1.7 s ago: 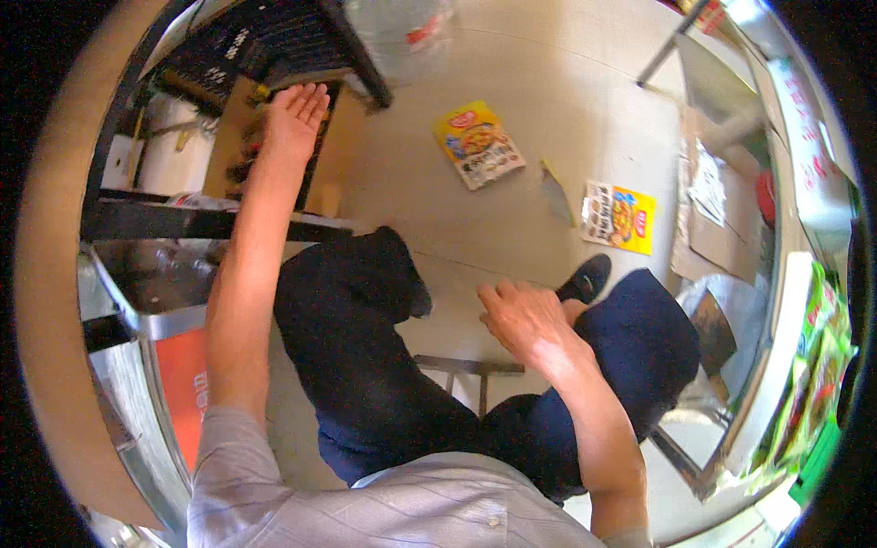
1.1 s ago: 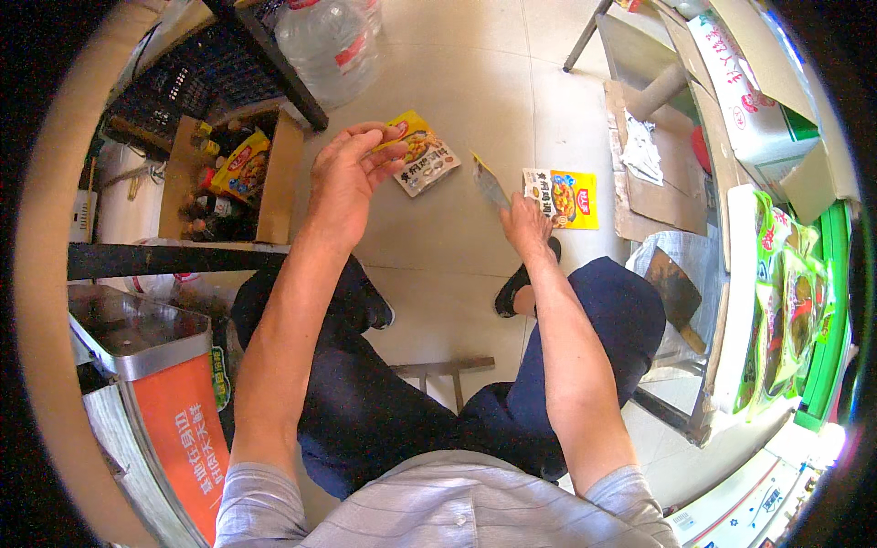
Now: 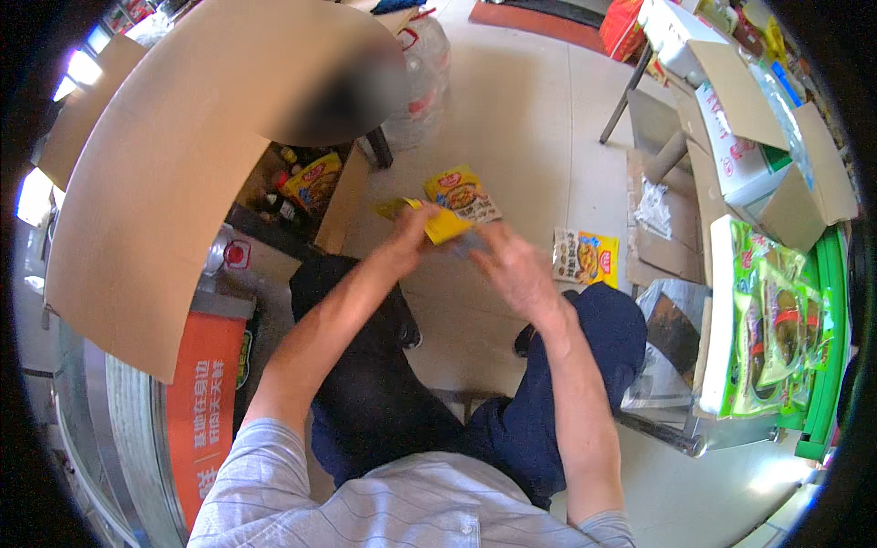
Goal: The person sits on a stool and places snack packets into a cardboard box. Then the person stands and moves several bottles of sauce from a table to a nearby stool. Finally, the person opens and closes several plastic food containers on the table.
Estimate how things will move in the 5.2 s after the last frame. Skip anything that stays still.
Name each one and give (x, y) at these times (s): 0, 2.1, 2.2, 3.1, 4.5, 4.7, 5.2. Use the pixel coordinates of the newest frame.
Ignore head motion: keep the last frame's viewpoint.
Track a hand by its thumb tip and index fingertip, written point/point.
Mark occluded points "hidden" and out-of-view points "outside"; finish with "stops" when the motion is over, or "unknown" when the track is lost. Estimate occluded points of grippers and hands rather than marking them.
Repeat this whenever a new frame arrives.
yellow seasoning packet: (443, 226) (301, 212) stops
yellow seasoning packet: (463, 195) (463, 195) (463, 195) (459, 188) (446, 214) (442, 224) (415, 206)
left hand: (435, 205)/(451, 211) (388, 155)/(399, 156) (390, 153)/(401, 154) (385, 162)/(398, 160) (407, 191)/(409, 203) (415, 195)/(423, 215) (393, 190)/(399, 189)
right hand: (482, 254)/(484, 230) (480, 250)/(479, 255) (481, 249)/(480, 255) (476, 209)/(492, 202) (466, 263)/(464, 256) (486, 255)/(479, 251) (499, 253)/(498, 225)

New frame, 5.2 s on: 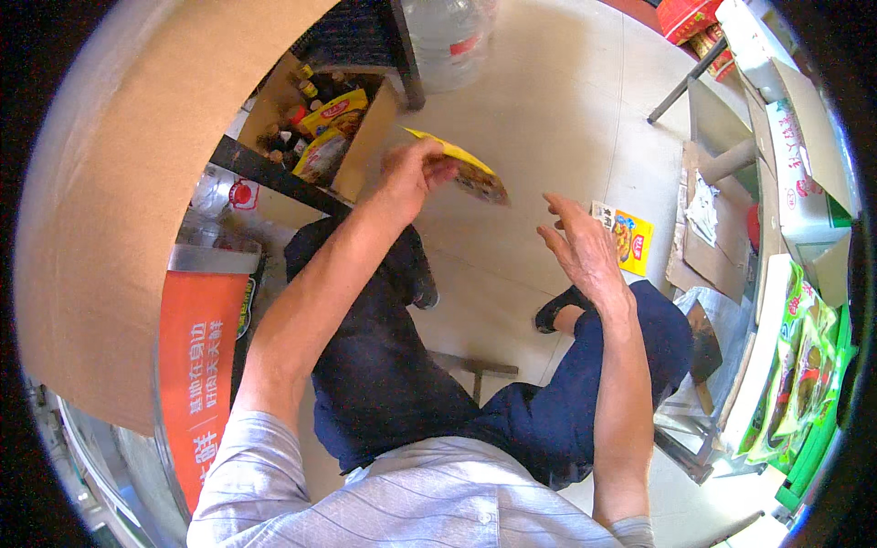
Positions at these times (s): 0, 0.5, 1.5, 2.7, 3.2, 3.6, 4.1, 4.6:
yellow seasoning packet: (463, 167) (330, 128) (330, 149) stops
yellow seasoning packet: (623, 238) (623, 238) (623, 238) (623, 238) (611, 241) (606, 243) (566, 202) (511, 214)
left hand: (435, 142)/(441, 143) (286, 108)/(290, 111) (295, 140)/(298, 142) (472, 118)/(483, 114) (477, 138)/(483, 138) (491, 144)/(498, 144) (523, 160)/(526, 163) (523, 180)/(527, 210)
right hand: (548, 234)/(552, 202) (525, 259)/(520, 235) (517, 279)/(511, 252) (600, 257)/(601, 260) (631, 256)/(639, 265) (616, 265)/(632, 269) (572, 223)/(579, 220) (544, 221)/(541, 209)

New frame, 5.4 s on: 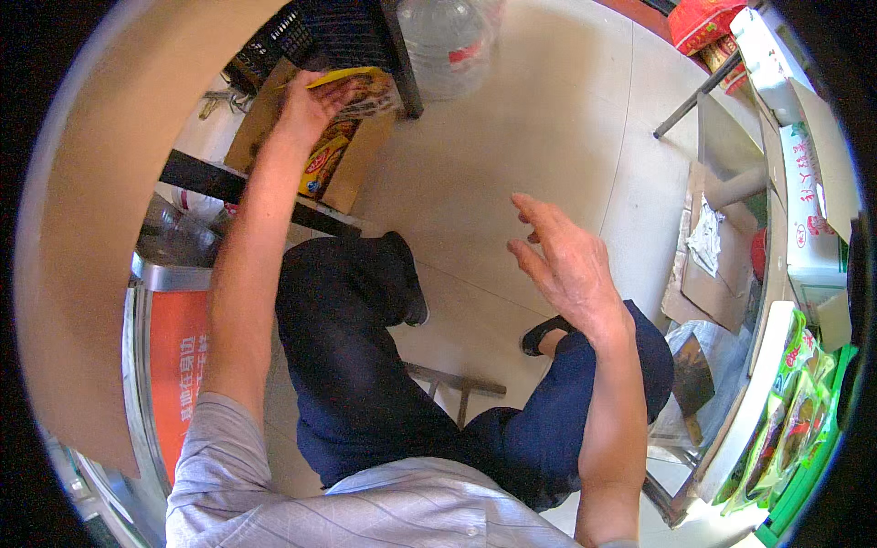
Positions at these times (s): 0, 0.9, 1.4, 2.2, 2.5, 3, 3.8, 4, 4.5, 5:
yellow seasoning packet: (354, 93) (330, 117) stops
left hand: (318, 73)/(337, 75) (287, 106)/(297, 117) (312, 102)/(324, 105) (495, 308)/(513, 264) (446, 288)/(464, 268) (467, 281)/(484, 263) (538, 259)/(545, 249) (571, 243)/(573, 237) (581, 272)/(582, 274) (550, 294)/(544, 292)
right hand: (522, 245)/(525, 201) (507, 275)/(501, 236) (513, 271)/(509, 236) (575, 213)/(584, 193) (685, 331)/(685, 314) unknown

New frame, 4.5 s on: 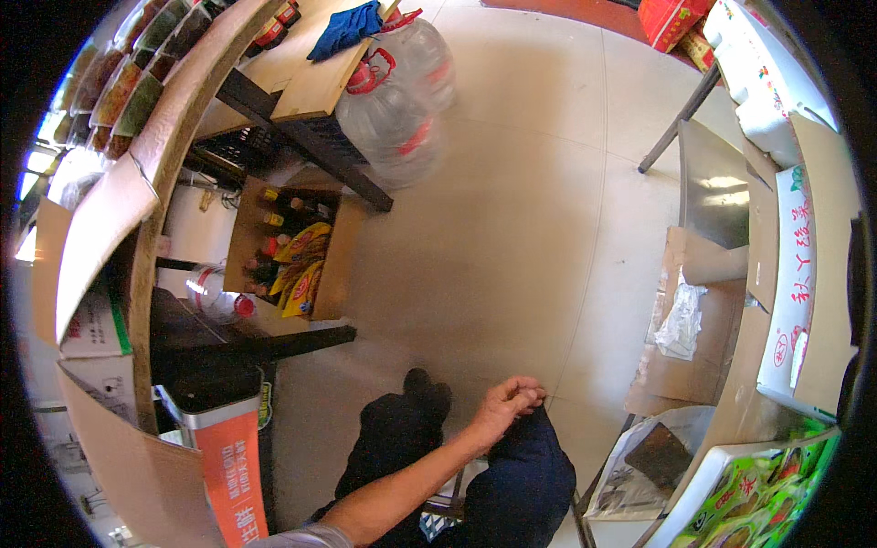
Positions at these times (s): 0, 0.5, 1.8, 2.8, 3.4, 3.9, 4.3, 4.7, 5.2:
left hand: (532, 390)/(537, 385) (477, 435)/(480, 426) (179, 342)/(213, 326) (312, 16)/(328, 40) outside outside/(305, 2) outside outside outside

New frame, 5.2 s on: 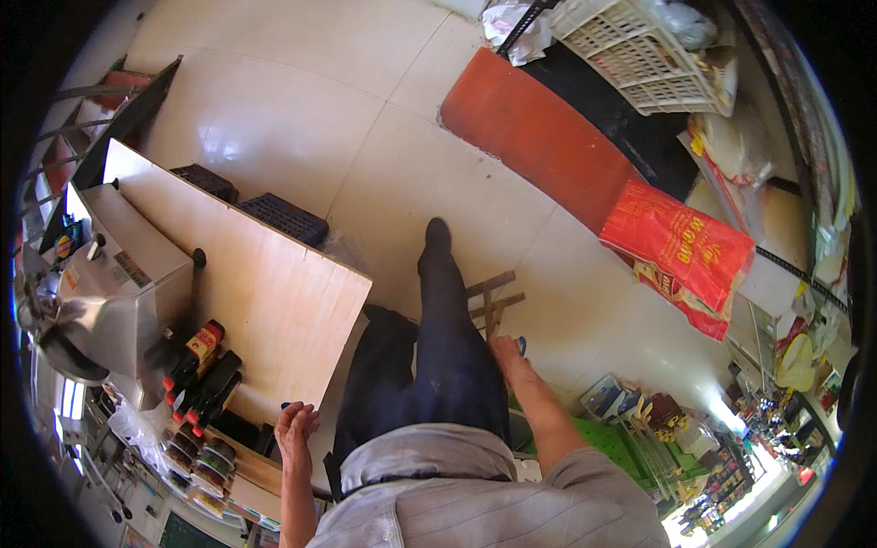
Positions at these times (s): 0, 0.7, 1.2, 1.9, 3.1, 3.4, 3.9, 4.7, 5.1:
folding wooden stool with blue woven seat: hidden (509, 275) (505, 296) stops
dark sauce bottle with red cap: (196, 353) (196, 353) (196, 353) (196, 353) (267, 394) (273, 401) (302, 451) (302, 477) (318, 491)
left hand: (302, 411)/(303, 405) (336, 404)/(338, 403) (335, 428)/(338, 420) (390, 480)/(388, 474) (243, 488)/(243, 453) (236, 518)/(234, 475) outside/(237, 514) outside/(266, 529) outside/(292, 547)

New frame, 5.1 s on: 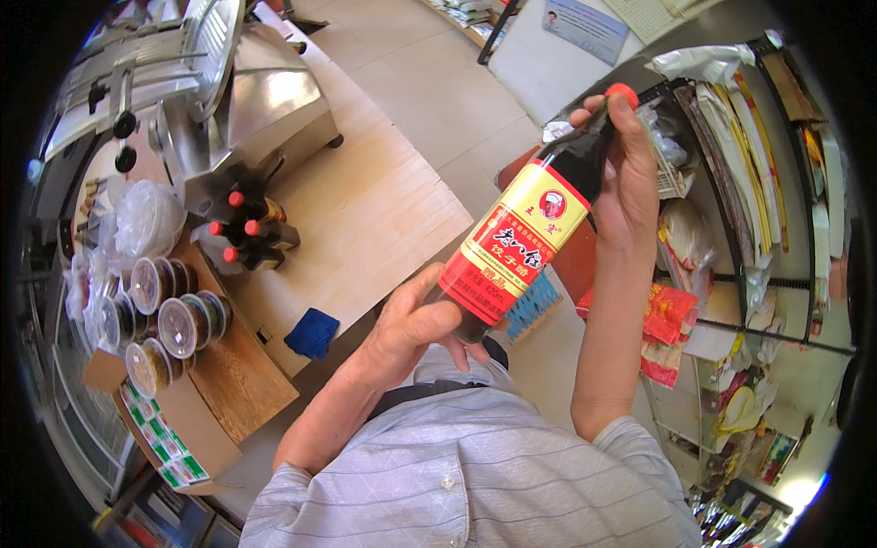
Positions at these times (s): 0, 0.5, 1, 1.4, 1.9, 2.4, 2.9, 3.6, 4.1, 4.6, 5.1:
dark sauce bottle with red cap: (532, 226) (568, 238) (573, 245) (565, 241) (541, 255) (498, 279) (520, 238) (486, 225) (476, 227) stops
left hand: (447, 308)/(483, 280) (546, 359)/(549, 309) (565, 375)/(562, 322) (559, 374)/(558, 325) (490, 343)/(489, 299) (453, 324)/(459, 282) (368, 290)/(361, 286) (380, 347)/(373, 351) (390, 336)/(383, 341) (391, 331)/(382, 337) (397, 322)/(390, 328)
right hand: (626, 97)/(599, 100) (662, 109)/(623, 108) (681, 122)/(641, 119) (686, 119)/(646, 118) (640, 158)/(623, 164) (557, 234)/(566, 231) (538, 228)/(546, 224) (495, 226)/(497, 221) (482, 232)/(483, 226) stops

